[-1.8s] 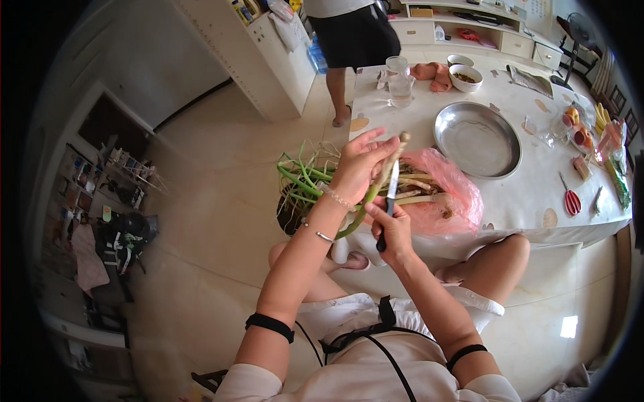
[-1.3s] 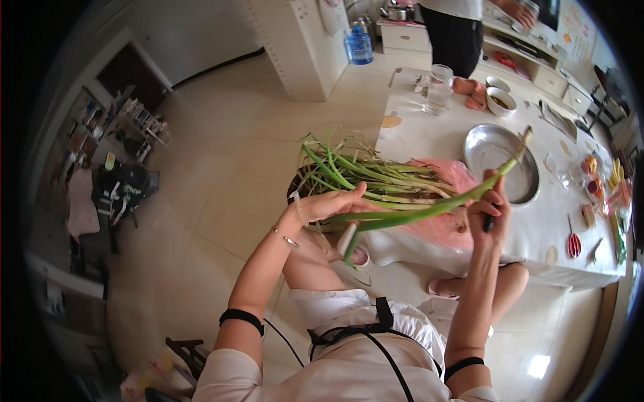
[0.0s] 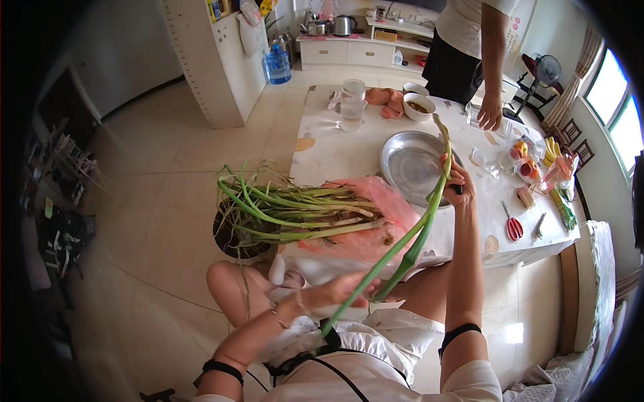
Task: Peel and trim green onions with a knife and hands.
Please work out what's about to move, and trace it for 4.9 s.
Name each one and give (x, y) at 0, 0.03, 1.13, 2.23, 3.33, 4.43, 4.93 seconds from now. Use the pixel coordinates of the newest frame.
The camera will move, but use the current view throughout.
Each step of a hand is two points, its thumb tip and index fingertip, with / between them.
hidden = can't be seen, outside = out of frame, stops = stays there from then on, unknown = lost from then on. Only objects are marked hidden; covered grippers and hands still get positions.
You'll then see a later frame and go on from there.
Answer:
black-handled paring knife: (456, 183) (458, 185) (468, 177) (371, 311) (377, 296) (395, 302) (400, 305)
green onion with two long dark leaves: (435, 201) (435, 205) (430, 220) (428, 220) (433, 219) (440, 220) (447, 219)
withered onion leaf tips: hidden hidden (355, 329) (354, 314) (355, 294) (143, 231) (111, 220)
left hand: (362, 294)/(386, 265) (367, 294)/(391, 271) (373, 299)/(389, 296) (366, 314)/(360, 324) (371, 292)/(370, 299) (130, 222)/(137, 222) (100, 216)/(107, 214)
right hand: (453, 155)/(448, 156) (455, 157)/(449, 157) (454, 177)/(453, 177) (376, 314)/(365, 313) (383, 296)/(373, 285) (400, 294)/(388, 290) (404, 300)/(394, 296)

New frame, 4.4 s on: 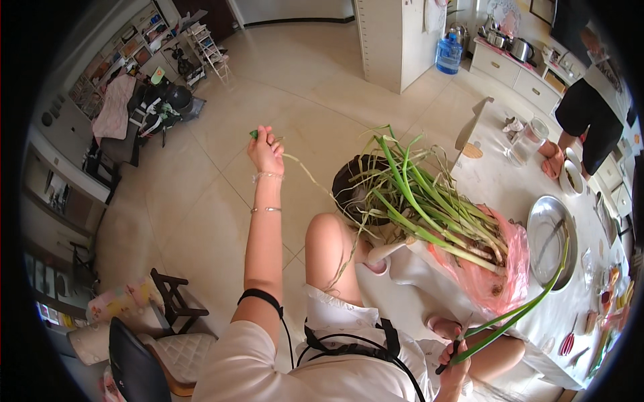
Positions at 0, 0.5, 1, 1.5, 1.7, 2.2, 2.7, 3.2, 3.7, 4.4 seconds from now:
black-handled paring knife: (456, 345) (454, 348) (450, 348) (449, 352) (448, 348) (445, 347) (441, 344) (424, 351) (536, 313) (572, 302)
green onion with two long dark leaves: (538, 298) (541, 300) (539, 306) (549, 304) (548, 302) (546, 298) (545, 301) (531, 305) (532, 300) (571, 288)
withered onion leaf tips: (270, 141) (238, 112) (249, 137) (297, 140) (314, 156) (320, 184) hidden hidden hidden hidden
black-lined trash bin: (365, 189) (365, 189) (365, 189) (365, 189) (365, 189) (365, 189) (370, 188) (354, 185) (342, 179) (349, 184)
left hand: (260, 125)/(268, 129) (226, 102)/(236, 104) (255, 132)/(258, 137) (287, 136)/(288, 134) (310, 153)/(311, 152) (333, 171)/(333, 176) (356, 194)/(352, 182) (341, 223)/(343, 205) (333, 213)/(337, 197) (290, 209)/(290, 181)
right hand: (466, 341)/(458, 330) (461, 346)/(455, 337) (457, 345)/(450, 338) (455, 350)/(445, 340) (452, 344)/(444, 339) (448, 341)/(442, 336) (444, 342)/(438, 339) (426, 355)/(425, 349) (528, 310)/(533, 314) (568, 306)/(572, 300)

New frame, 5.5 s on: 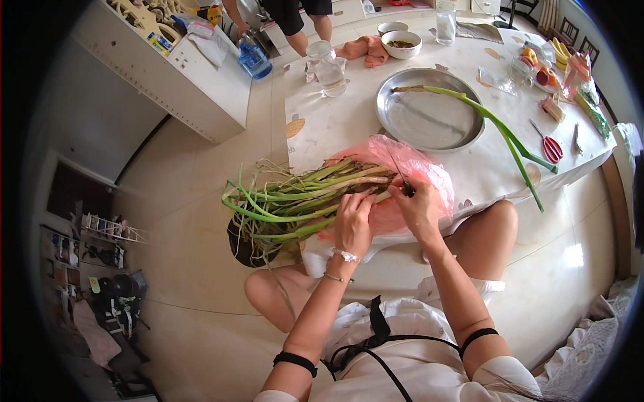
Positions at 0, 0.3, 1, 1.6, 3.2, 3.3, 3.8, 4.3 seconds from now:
black-handled paring knife: (406, 185) (405, 188) (392, 226) (412, 229) (400, 196) (413, 200) (402, 230) (396, 224)
green onion with short pale leaves: (332, 218) (332, 223) (332, 218) (327, 247) (324, 270) (325, 270) (329, 272) (331, 267)
left hand: (371, 207)/(372, 196) (373, 207)/(376, 197) (376, 213)/(378, 196) (367, 213)/(368, 198) (368, 226)/(363, 223) (368, 229)/(362, 226) (372, 230)/(365, 228) (374, 230)/(367, 232)
right hand: (394, 189)/(398, 183) (398, 191)/(402, 185) (392, 224)/(385, 215) (396, 230)/(405, 208) (405, 205)/(407, 195) (410, 210)/(414, 204) (404, 237)/(411, 236) (405, 236)/(407, 235)

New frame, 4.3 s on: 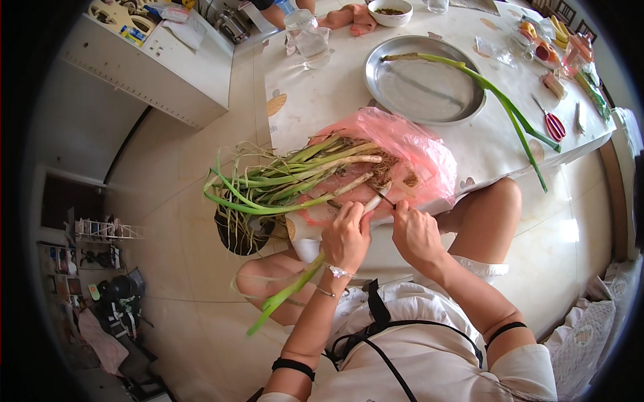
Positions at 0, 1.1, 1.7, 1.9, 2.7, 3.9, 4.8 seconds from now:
black-handled paring knife: (392, 205) (388, 199) (403, 196) (394, 200) (368, 255) (373, 151) (302, 40)
green onion with short pale leaves: (324, 256) (317, 298) (201, 257) (239, 235) (274, 175) (291, 220) (204, 333)
thin wilted onion leaf: hidden hidden hidden hidden (333, 239) (337, 235) (259, 135)
left hand: (369, 213)/(361, 215) (363, 214)/(354, 224) (132, 207)/(147, 201) (157, 197)/(169, 194) (196, 222)/(205, 216) (277, 225)/(302, 208) (176, 314)/(183, 300)
right hand: (402, 218)/(404, 216) (396, 213)/(398, 215) (400, 203)/(407, 205) (393, 208)/(402, 217) (349, 241)/(349, 220) (343, 167)/(364, 190) (268, 58)/(300, 86)

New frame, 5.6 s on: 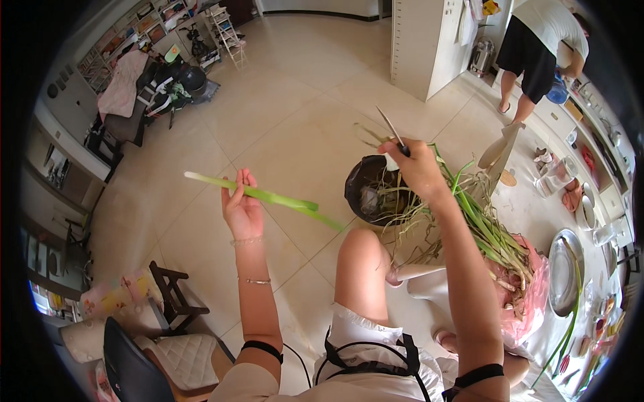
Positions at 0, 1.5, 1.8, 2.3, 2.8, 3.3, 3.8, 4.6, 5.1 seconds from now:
black-handled paring knife: (401, 145) (399, 188) (418, 251) (553, 355) (575, 327) (541, 343) (580, 305) (602, 321) (526, 302)
green onion with two long dark leaves: (577, 307) (577, 307) (577, 307) (577, 307) (577, 307) (577, 307) (579, 305) (590, 312) (506, 281)
green onion with short pale leaves: (264, 195) (325, 208) (370, 223) (558, 310) stops
left hand: (239, 182)/(226, 174) (317, 193)/(301, 175) (366, 204)/(351, 180) (459, 280)/(463, 245) (453, 294)/(458, 268) (445, 303)/(452, 284) (455, 311)/(465, 300) (480, 322)/(490, 312) (512, 286)/(513, 277)
right hand: (389, 142)/(385, 146) (385, 186)/(385, 196) (396, 264)/(396, 256) (545, 348)/(548, 347) (570, 328)/(575, 325) (539, 338)/(544, 336) (577, 307)/(581, 303) (588, 319)/(589, 315) (506, 303)/(504, 296)

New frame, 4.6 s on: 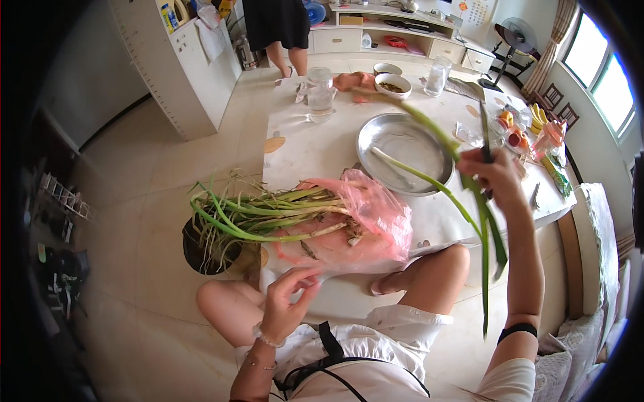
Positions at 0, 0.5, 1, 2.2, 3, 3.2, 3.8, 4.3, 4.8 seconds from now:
black-handled paring knife: (486, 149) (337, 234) (300, 211) (204, 264) hidden hidden hidden hidden (226, 244)
green onion with two long dark leaves: (458, 158) (289, 242) (167, 237) (193, 293) (188, 306) (191, 311) (201, 303) (205, 279) (195, 288)
left hand: (317, 285)/(317, 270) (298, 240)/(298, 230) (162, 226)/(167, 210) (205, 277)/(210, 276) (184, 308)/(194, 302) (187, 313)/(198, 309) (204, 299)/(211, 295) (206, 271)/(212, 281) (195, 264)/(206, 269)
right hand: (462, 166)/(461, 161) (312, 255)/(311, 249) (275, 229)/(275, 229) (203, 272)/(210, 274) (224, 237)/(231, 236) (226, 234)/(232, 234) (207, 248)/(218, 252) (216, 241)/(223, 242) (219, 244)/(227, 253)

